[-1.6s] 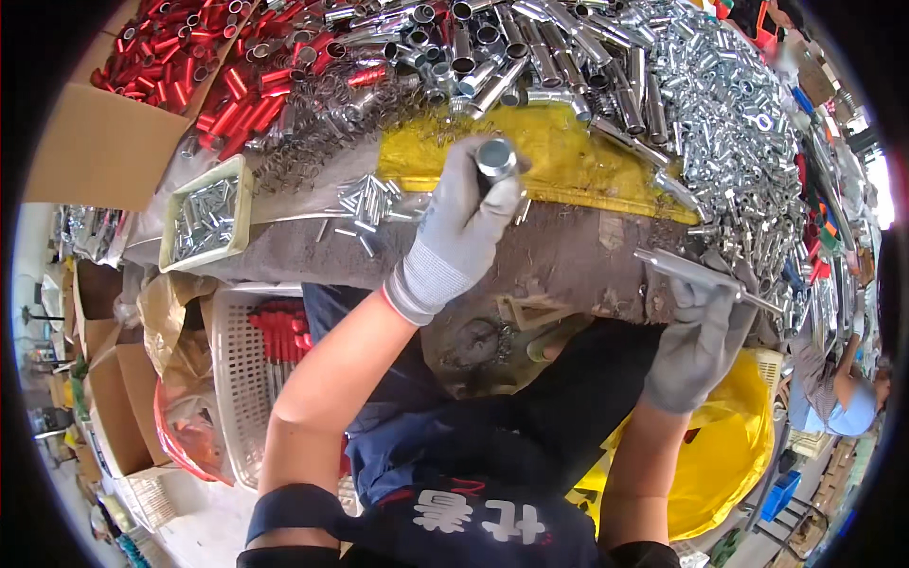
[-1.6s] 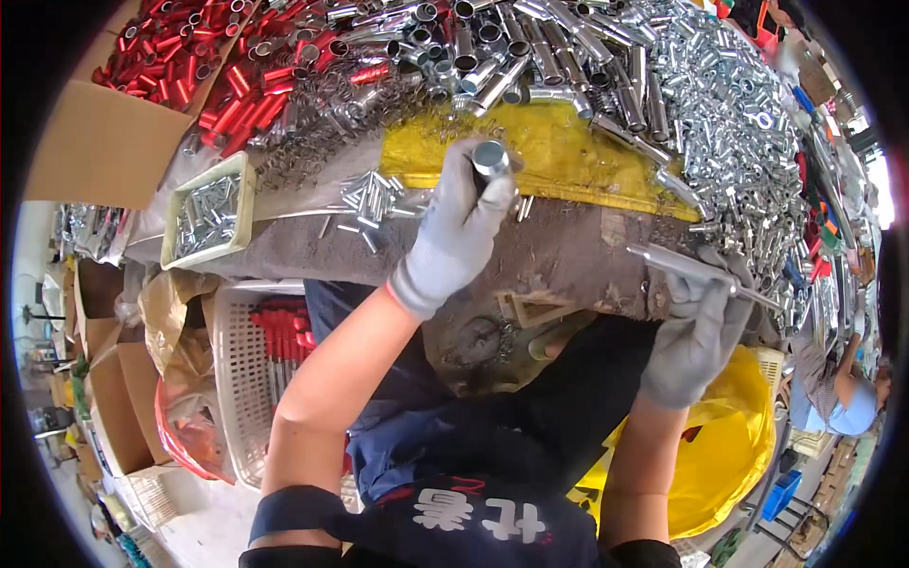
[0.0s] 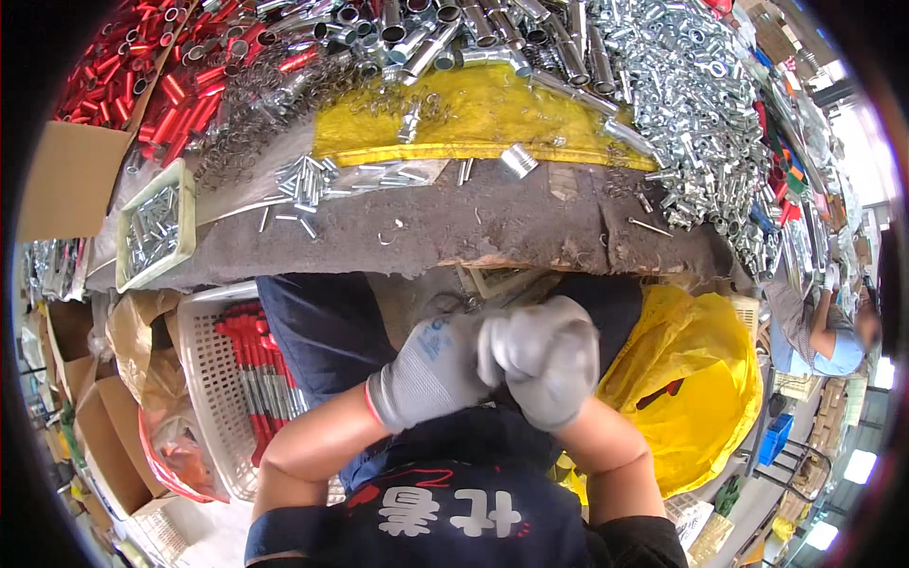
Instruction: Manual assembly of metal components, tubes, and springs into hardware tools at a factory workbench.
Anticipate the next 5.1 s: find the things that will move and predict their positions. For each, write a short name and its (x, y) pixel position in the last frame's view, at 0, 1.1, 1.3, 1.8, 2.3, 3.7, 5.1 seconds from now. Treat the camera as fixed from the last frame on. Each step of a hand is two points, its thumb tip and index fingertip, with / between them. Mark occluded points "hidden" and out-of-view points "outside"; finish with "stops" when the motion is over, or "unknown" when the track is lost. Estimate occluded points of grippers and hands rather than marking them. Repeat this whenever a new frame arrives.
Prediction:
chrome barrel tube: hidden (358, 306) (362, 267) (371, 309) (434, 411) hidden hidden
slotted steel piston rod: hidden (407, 338) (400, 322) (483, 315) (440, 349) hidden hidden
short chrome collar: hidden hidden (570, 159) (439, 314) (438, 374) hidden hidden
stepped chrome outer tube: hidden hidden hidden (596, 63) (596, 63) (439, 380) (426, 397)
left hand: (504, 362)/(509, 335) (323, 263)/(375, 278) (331, 212)/(376, 203) (328, 276)/(372, 253) (441, 387)/(449, 367) (423, 410)/(420, 351) (429, 361)/(441, 351)
right hand: (580, 338)/(536, 352) (589, 123)/(593, 126) (573, 133)/(564, 142) (479, 330)/(483, 306) (580, 103)/(599, 93) (442, 386)/(444, 378) (443, 392)/(443, 386)

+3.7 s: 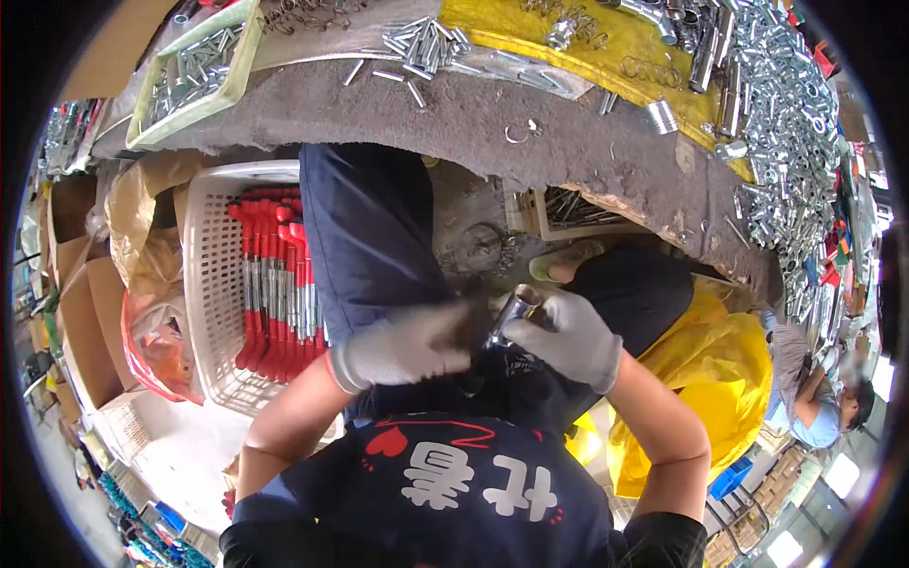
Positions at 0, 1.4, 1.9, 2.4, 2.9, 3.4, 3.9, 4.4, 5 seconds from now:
stepped chrome outer tube: (513, 317) (476, 332) (457, 288) (456, 282) (490, 306) (522, 311) (555, 256) (543, 291) (499, 178)
red metal sleeve: hidden hidden outside outside (659, 262) (581, 332) (645, 252) (635, 292) (542, 167)
left hand: (477, 346)/(486, 278) (481, 292)/(494, 285) (465, 297)/(476, 275) (461, 298)/(480, 301) (474, 314)/(494, 316) (562, 367)/(561, 285) (553, 296)/(526, 253) (522, 340)/(545, 218) (544, 215)/(517, 176)
right hand: (504, 324)/(503, 315) (490, 329)/(493, 323) outside outside (655, 299)/(685, 299) (571, 363)/(600, 335) (659, 253)/(656, 201) (590, 315)/(633, 275) (674, 37)/(679, 40)

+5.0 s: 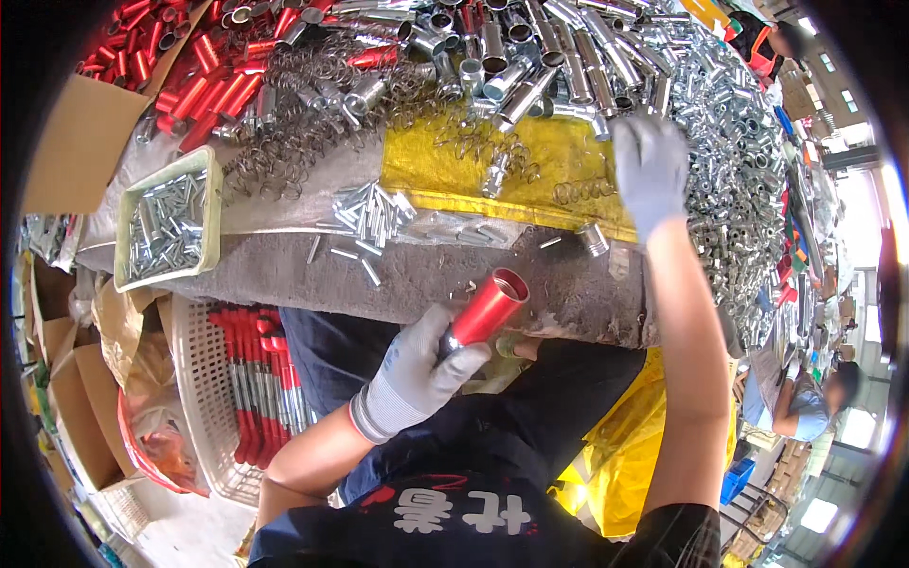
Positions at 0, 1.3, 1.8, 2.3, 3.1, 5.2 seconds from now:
stepped chrome outer tube: (450, 345) (503, 444) hidden hidden (449, 450) hidden
red metal sleeve: (489, 308) (522, 445) (468, 425) (475, 433) (489, 448) (452, 409)
steel coil spring: hidden (593, 463) (500, 435) (433, 435) (545, 455) hidden
left hand: (490, 360)/(469, 317) (510, 452)/(523, 435) (515, 443)/(519, 433) (462, 444)/(464, 437) (461, 447)/(477, 416) (392, 410)/(412, 388)
right hand: (610, 138)/(616, 133) (586, 462)/(595, 449) (633, 429)/(631, 428) (648, 410)/(658, 402) (537, 444)/(520, 414) (508, 440)/(500, 422)

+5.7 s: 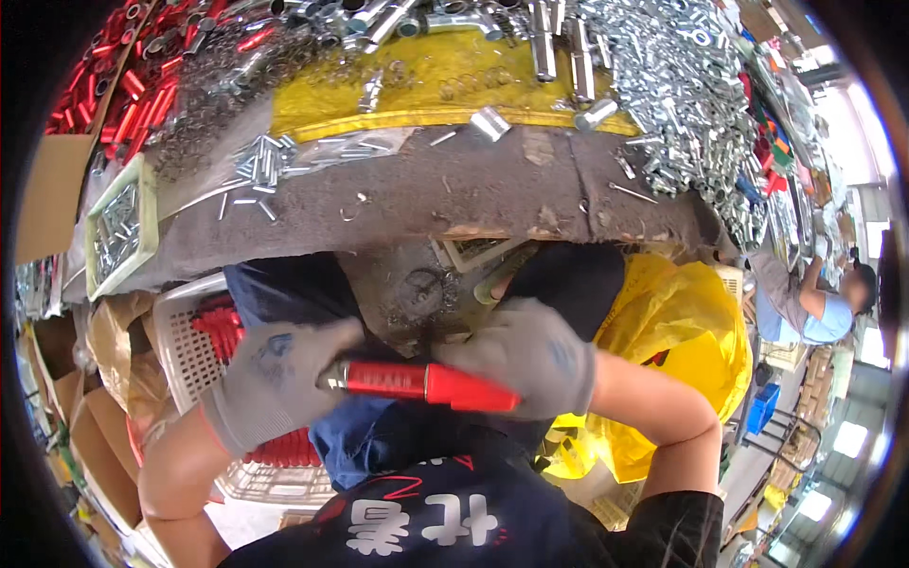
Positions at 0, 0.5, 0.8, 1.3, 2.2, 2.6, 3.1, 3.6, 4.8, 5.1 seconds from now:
chrome barrel tube: (241, 318) (271, 301) (280, 300) (232, 198) (511, 301) (471, 317) (420, 386) (389, 401) (409, 368) (195, 316)
stepped chrome outer tube: (335, 376) (366, 328) (370, 325) (354, 267) hidden hidden (381, 404) hidden hidden (260, 352)
red metal sleeve: (386, 379) (411, 337) (413, 337) (449, 307) hidden hidden hidden hidden (309, 406) (312, 387)
red pistol-grip handle: (470, 389) (489, 363) (487, 350) (495, 309) (360, 299) (358, 342) (271, 401) (254, 432) (250, 407) (356, 419)
steel nozzle fitting: hidden hidden hidden hidden (566, 285) (515, 283) (484, 362) (438, 375) (182, 318) (139, 302)
chrome retaining nut: hidden hidden hidden hidden hidden (737, 100) (459, 371) (417, 387) (429, 355) (159, 308)
left hand: (342, 376)/(349, 346) (363, 337)/(367, 318) (380, 335)/(394, 303) (222, 257)/(330, 136) (512, 329)/(523, 254) (476, 344)/(473, 282) (418, 412)/(431, 345) (394, 421)/(400, 366) (405, 391)/(401, 339) (183, 335)/(204, 290)
right hand: (471, 400)/(443, 367) (470, 366)/(461, 352) (473, 383)/(471, 334) (648, 187)/(679, 149) (549, 308)/(550, 278) (723, 95)/(736, 100) (492, 384)/(469, 363) (433, 375)/(420, 342) (425, 347)/(426, 350) (406, 428)/(358, 381)

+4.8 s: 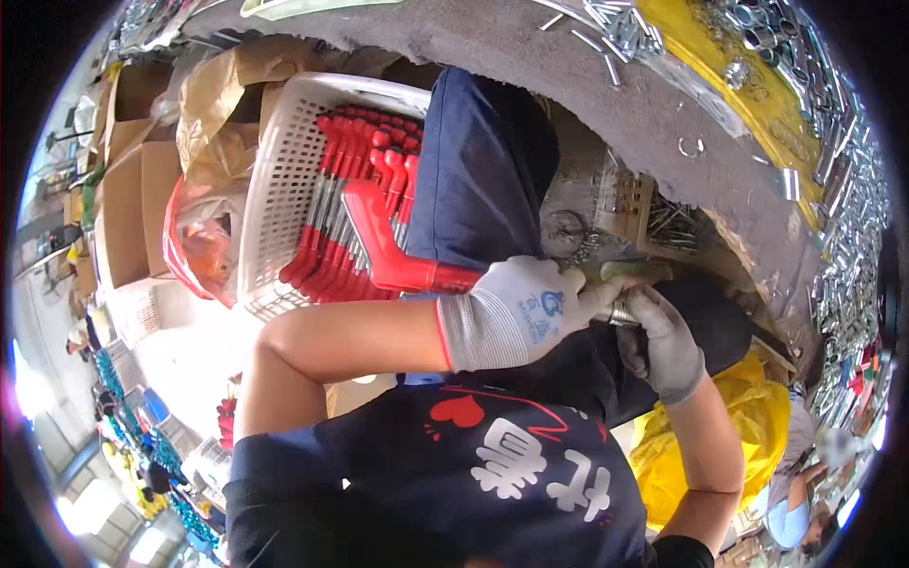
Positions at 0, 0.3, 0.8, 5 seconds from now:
chrome barrel tube: (599, 308) (433, 91) (591, 231) hidden
stepped chrome outer tube: hidden (494, 191) (608, 256) hidden
red metal sleeve: (454, 278) (538, 271) (627, 291) hidden
red pistol-grip handle: (378, 239) (573, 338) (645, 346) hidden
steel nozzle fitting: (432, 77) (362, 21) (575, 208) hidden
chrome retaining nut: (622, 308) (387, 48) (582, 219) hidden
left hand: (575, 327)/(613, 278) (428, 95)/(477, 73) (595, 218)/(616, 232) outside
right hand: (633, 301)/(614, 301) (551, 362)/(565, 292) (644, 331)/(636, 321) outside

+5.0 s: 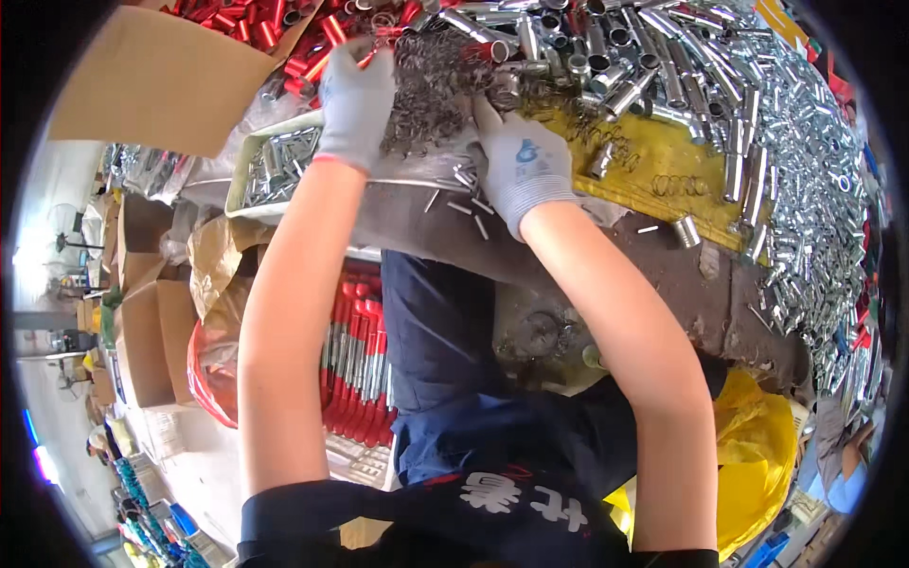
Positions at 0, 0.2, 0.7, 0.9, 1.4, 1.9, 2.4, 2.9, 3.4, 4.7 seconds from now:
second slotted steel piston rod: hidden (532, 128) (746, 282) (751, 297) (746, 324) (712, 354) (594, 420) (535, 350) (524, 350) (535, 372)
second chrome barrel tube: hidden hidden hidden hidden (670, 74) (622, 228) (553, 272) (481, 316) (440, 314) (525, 424)
second short chrome collar: hidden hidden hidden hidden hidden hidden hidden (683, 148) (688, 161) (529, 394)
second stepped chrome outer tube: (756, 185) (756, 185) (756, 185) (756, 185) (756, 185) (756, 185) (756, 185) hidden hidden (817, 211)
left hand: (378, 51)/(366, 43) (435, 52)/(424, 30) (652, 117)/(643, 107) (670, 132)/(671, 122) (692, 134)/(693, 128) (630, 185)/(659, 194) (579, 410)/(581, 388) (443, 271)/(488, 291) (409, 286)/(434, 282) (531, 411)/(545, 402)
right hand: (479, 146)/(486, 120) (574, 143)/(562, 127) (774, 337)/(766, 310) (777, 354)/(770, 328) (768, 373)/(764, 350) (770, 395)/(750, 377) (606, 410)/(615, 372) (703, 176)/(691, 152) (693, 196)/(692, 161) (815, 211)/(800, 196)

